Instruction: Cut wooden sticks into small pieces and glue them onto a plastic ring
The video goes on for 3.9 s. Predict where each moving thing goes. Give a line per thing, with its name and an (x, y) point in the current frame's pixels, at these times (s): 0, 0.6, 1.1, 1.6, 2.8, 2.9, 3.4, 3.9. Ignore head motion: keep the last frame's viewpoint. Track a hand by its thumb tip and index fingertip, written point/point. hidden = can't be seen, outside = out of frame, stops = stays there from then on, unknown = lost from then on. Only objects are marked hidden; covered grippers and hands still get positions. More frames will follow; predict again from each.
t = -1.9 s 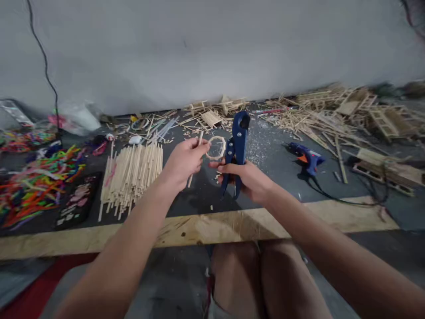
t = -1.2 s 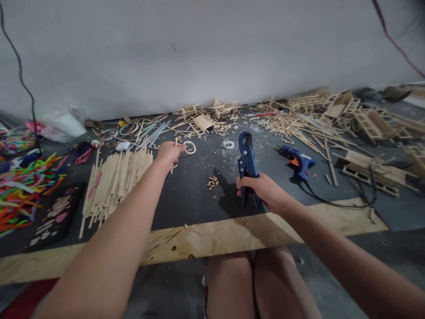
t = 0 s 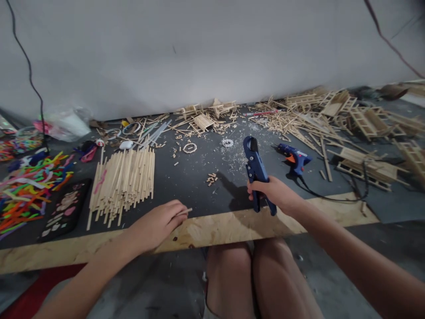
blue cutting pliers: (258, 173) (257, 177) (236, 180) (227, 173) (228, 162) (228, 163) (228, 170) (230, 176)
thin wooden stick: (183, 213) (201, 176) (207, 173) (207, 168) (202, 162) (202, 163) (205, 167) (207, 171)
left hand: (187, 214)/(188, 221) (210, 180)/(207, 184) (207, 179)/(214, 182) (208, 171)/(215, 173) (205, 162)/(210, 164) (206, 163)/(211, 165) (208, 166)/(213, 172) (210, 171)/(214, 181)
right hand: (251, 187)/(249, 189) (255, 189)/(261, 195) (241, 195)/(240, 195) (232, 186)/(233, 182) (230, 171)/(237, 174) (231, 173)/(237, 174) (233, 180)/(237, 179) (231, 184)/(239, 188)

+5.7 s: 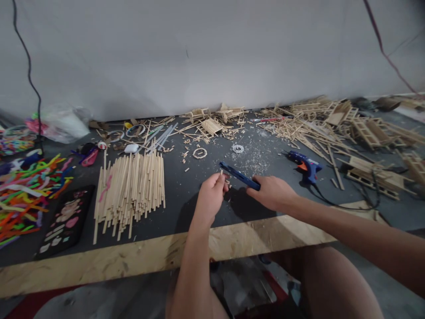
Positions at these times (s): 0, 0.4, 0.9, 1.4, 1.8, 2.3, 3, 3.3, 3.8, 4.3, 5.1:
blue cutting pliers: (244, 179) (250, 179) (249, 185) (248, 188) (254, 188) (263, 192) (257, 166) (258, 156) (281, 149) (299, 153) (292, 160)
thin wooden stick: hidden (226, 177) (226, 180) (226, 183) (226, 183) (177, 171) (170, 170) (174, 170) (172, 170) (208, 174) (233, 187)
right hand: (249, 188)/(256, 192) (254, 190)/(260, 192) (255, 196)/(257, 194) (252, 196)/(260, 200) (258, 196)/(265, 202) (269, 200)/(276, 196) (256, 176)/(258, 174) (253, 166)/(255, 169) (275, 156)/(272, 161) (291, 159)/(284, 162) (286, 166)/(280, 171)

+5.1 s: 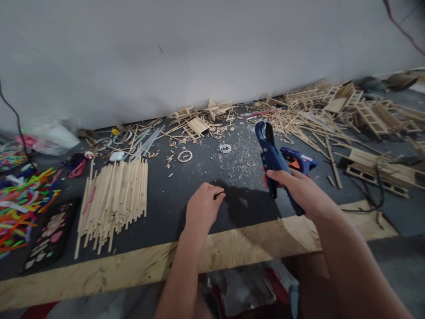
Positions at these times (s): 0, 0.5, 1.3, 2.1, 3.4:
blue cutting pliers: (275, 164) (254, 177) (240, 187) (230, 188) (231, 185)
thin wooden stick: (217, 194) (209, 188) (210, 183) (211, 183) (204, 188)
left hand: (222, 194)/(223, 193) (210, 191)/(212, 192) (209, 188)/(218, 190) (211, 191)/(220, 185) (209, 192)/(216, 192)
right hand: (268, 171)/(263, 175) (251, 192)/(248, 188) (242, 204)/(237, 192) (235, 204)/(232, 192) (233, 197)/(245, 200)

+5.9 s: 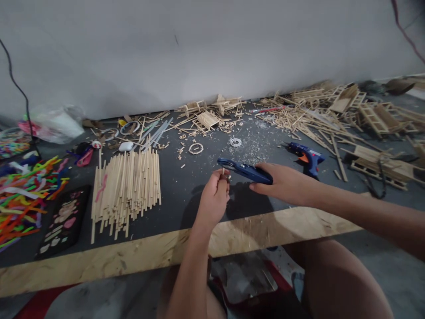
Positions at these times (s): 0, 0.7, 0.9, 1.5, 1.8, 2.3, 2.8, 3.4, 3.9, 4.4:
blue cutting pliers: (249, 172) (240, 176) (238, 176) (241, 177) (242, 179) (250, 175) (248, 181) (248, 181) (263, 168) (261, 154)
thin wooden stick: hidden (221, 172) (220, 172) (223, 173) (224, 174) (224, 173) (226, 177) (225, 177) (218, 173) (211, 169)
right hand: (252, 185)/(256, 178) (243, 188)/(252, 185) (242, 188)/(251, 185) (245, 187)/(255, 188) (245, 187)/(256, 192) (252, 185)/(262, 188) (253, 192)/(261, 190) (251, 190)/(261, 196) (260, 178)/(269, 187) (257, 156)/(261, 170)

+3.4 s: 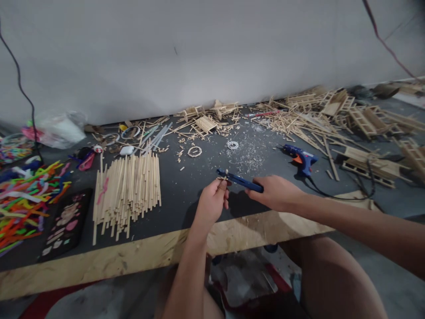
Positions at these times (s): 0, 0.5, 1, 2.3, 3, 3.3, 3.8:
blue cutting pliers: (244, 182) (258, 169) (256, 155) (261, 165) (255, 175) (246, 181) (246, 181)
thin wooden stick: (223, 178) (216, 174) (210, 171) (211, 171) (222, 172) (228, 172) (229, 173)
right hand: (248, 190)/(258, 196) (256, 179)/(265, 187) (252, 158)/(256, 170) (258, 167)/(262, 180) (252, 187)/(249, 183) (250, 196)/(246, 182) (250, 194)/(249, 185)

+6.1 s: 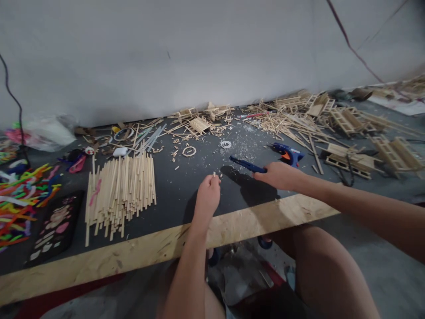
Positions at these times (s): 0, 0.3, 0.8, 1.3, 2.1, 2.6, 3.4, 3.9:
blue cutting pliers: (252, 167) (253, 168) (253, 170) (253, 170) (253, 169) (253, 169) (253, 171) (238, 187)
thin wooden stick: hidden (190, 171) (206, 171) (202, 169) (202, 169) (186, 164) (215, 175) (215, 182)
right hand: (252, 174)/(267, 182) (253, 174)/(266, 183) (253, 177)/(264, 186) (253, 177)/(263, 186) (253, 177)/(264, 186) (253, 177)/(264, 186) (252, 180)/(261, 187) (242, 197)/(251, 195)

